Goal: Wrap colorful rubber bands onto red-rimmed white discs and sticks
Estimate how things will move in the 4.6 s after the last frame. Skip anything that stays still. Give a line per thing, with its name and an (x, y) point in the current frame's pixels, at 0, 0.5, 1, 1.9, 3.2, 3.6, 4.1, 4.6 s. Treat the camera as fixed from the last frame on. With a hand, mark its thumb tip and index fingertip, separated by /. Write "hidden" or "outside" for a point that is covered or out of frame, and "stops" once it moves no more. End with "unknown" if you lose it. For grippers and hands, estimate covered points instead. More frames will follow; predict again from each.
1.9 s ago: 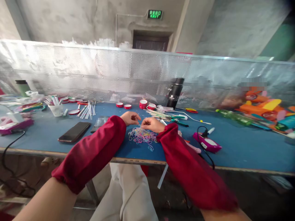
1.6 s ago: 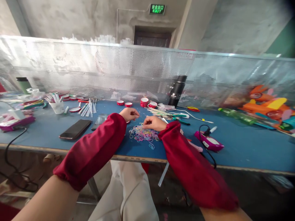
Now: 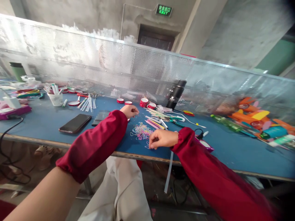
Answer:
wooden craft stick: hidden hidden hidden hidden hidden (157, 106) (144, 114) (145, 119)
left hand: (138, 114)/(138, 114) (138, 113)/(138, 114) (138, 114)/(139, 114) (138, 110)/(138, 111) (137, 108)/(138, 109) (140, 109)/(140, 111) (148, 114)/(143, 119) (148, 118)/(147, 119)
right hand: (149, 144)/(149, 145) (136, 128)/(137, 120) (147, 131)/(143, 128) (176, 116)/(175, 122) (154, 113)/(153, 113) (156, 101)/(158, 101) (144, 110)/(145, 111) (150, 111)/(152, 113)

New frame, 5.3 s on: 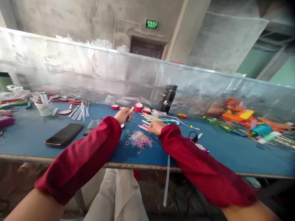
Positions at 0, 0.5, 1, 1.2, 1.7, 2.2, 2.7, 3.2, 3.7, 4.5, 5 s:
wooden craft stick: (131, 111) (131, 111) (130, 112) (130, 112) (131, 114) (138, 119) (134, 122) (130, 117) (130, 121) (128, 116) hidden
left hand: (132, 110)/(132, 113) (132, 112)/(132, 114) (131, 112)/(132, 114) (131, 114)/(133, 112) (135, 115)/(135, 117) (137, 125)/(136, 122) (135, 125)/(134, 123) (133, 118)/(132, 113) (135, 116)/(136, 114) (132, 115)/(131, 115) (131, 114)/(130, 116)
right hand: (146, 130)/(153, 130) (157, 135)/(154, 134) (156, 133)/(155, 132) (148, 132)/(147, 132) (147, 130)/(142, 129) (138, 119)/(139, 119) (145, 113)/(143, 115) (160, 115)/(159, 115) (160, 120)/(158, 121) (155, 126)/(155, 127) (155, 127)/(154, 127)

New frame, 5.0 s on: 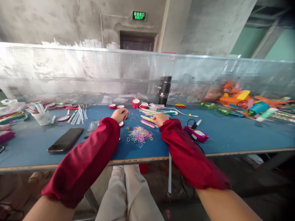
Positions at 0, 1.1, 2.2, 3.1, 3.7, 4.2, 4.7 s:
pink pen: (147, 124) (147, 124) (147, 124) (144, 123) (145, 121) (149, 113) (146, 119)
right hand: (154, 121)/(153, 122) (150, 124)/(152, 126) (150, 119)/(152, 122) (146, 125)/(149, 125) (145, 121)/(149, 121) (148, 117)/(147, 112) (147, 118)/(143, 117)

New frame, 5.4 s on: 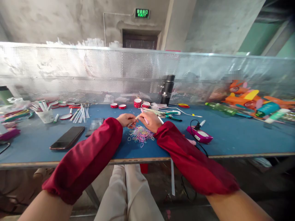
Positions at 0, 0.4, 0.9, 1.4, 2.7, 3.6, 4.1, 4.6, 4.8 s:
wooden craft stick: (136, 118) (140, 117) (140, 118) (140, 121) (132, 123) (128, 112) (130, 112) (135, 112) (126, 105)
pink pen: (146, 119) (151, 114) (151, 114) (149, 114) (147, 123) stops
white marker with black end: (161, 120) hidden hidden hidden hidden (160, 112) (147, 111) (160, 113) (203, 95)
left hand: (139, 121)/(137, 122) (139, 123)/(137, 125) (139, 123)/(136, 126) (140, 127)/(139, 129) (136, 124)/(134, 124) (132, 112)/(131, 114) (138, 112)/(136, 115) (140, 115)/(137, 117) (132, 105)/(133, 108)
right hand: (138, 119)/(138, 119) (145, 112)/(143, 116) (144, 113)/(145, 116) (142, 115)/(143, 117) (150, 124)/(143, 125) (161, 112)/(164, 113) (145, 109)/(148, 111) (159, 107)/(155, 110) (194, 91)/(188, 84)

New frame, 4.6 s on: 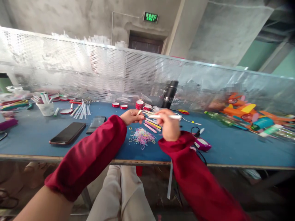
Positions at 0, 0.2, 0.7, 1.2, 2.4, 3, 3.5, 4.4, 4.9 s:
wooden craft stick: (139, 114) (130, 106) (135, 113) (136, 113) (144, 121) stops
white marker with black end: (165, 117) (212, 104) (151, 118) (163, 109) (156, 116) (155, 116) (155, 116) (157, 116) (158, 116)
left hand: (143, 117)/(140, 118) (137, 106)/(137, 109) (143, 115)/(141, 116) (137, 113)/(138, 114) (140, 107)/(141, 114) (117, 138)/(111, 141) (113, 142)/(110, 145) (139, 106)/(140, 109) (149, 119)/(147, 125)
right hand: (164, 111)/(160, 114) (203, 100)/(198, 92) (143, 118)/(143, 115) (156, 107)/(156, 105) (148, 113)/(152, 111) (147, 114)/(150, 112) (147, 114)/(150, 112) (147, 113)/(151, 111) (148, 113)/(153, 112)

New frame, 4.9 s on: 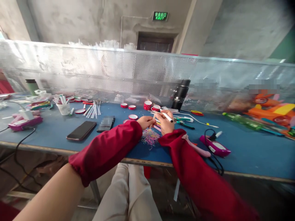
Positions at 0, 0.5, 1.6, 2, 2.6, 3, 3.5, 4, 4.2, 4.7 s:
white marker with black end: (167, 117) (168, 116) (161, 119) stops
right hand: (156, 114)/(162, 112) (167, 110)/(160, 109) (157, 115)/(158, 117) stops

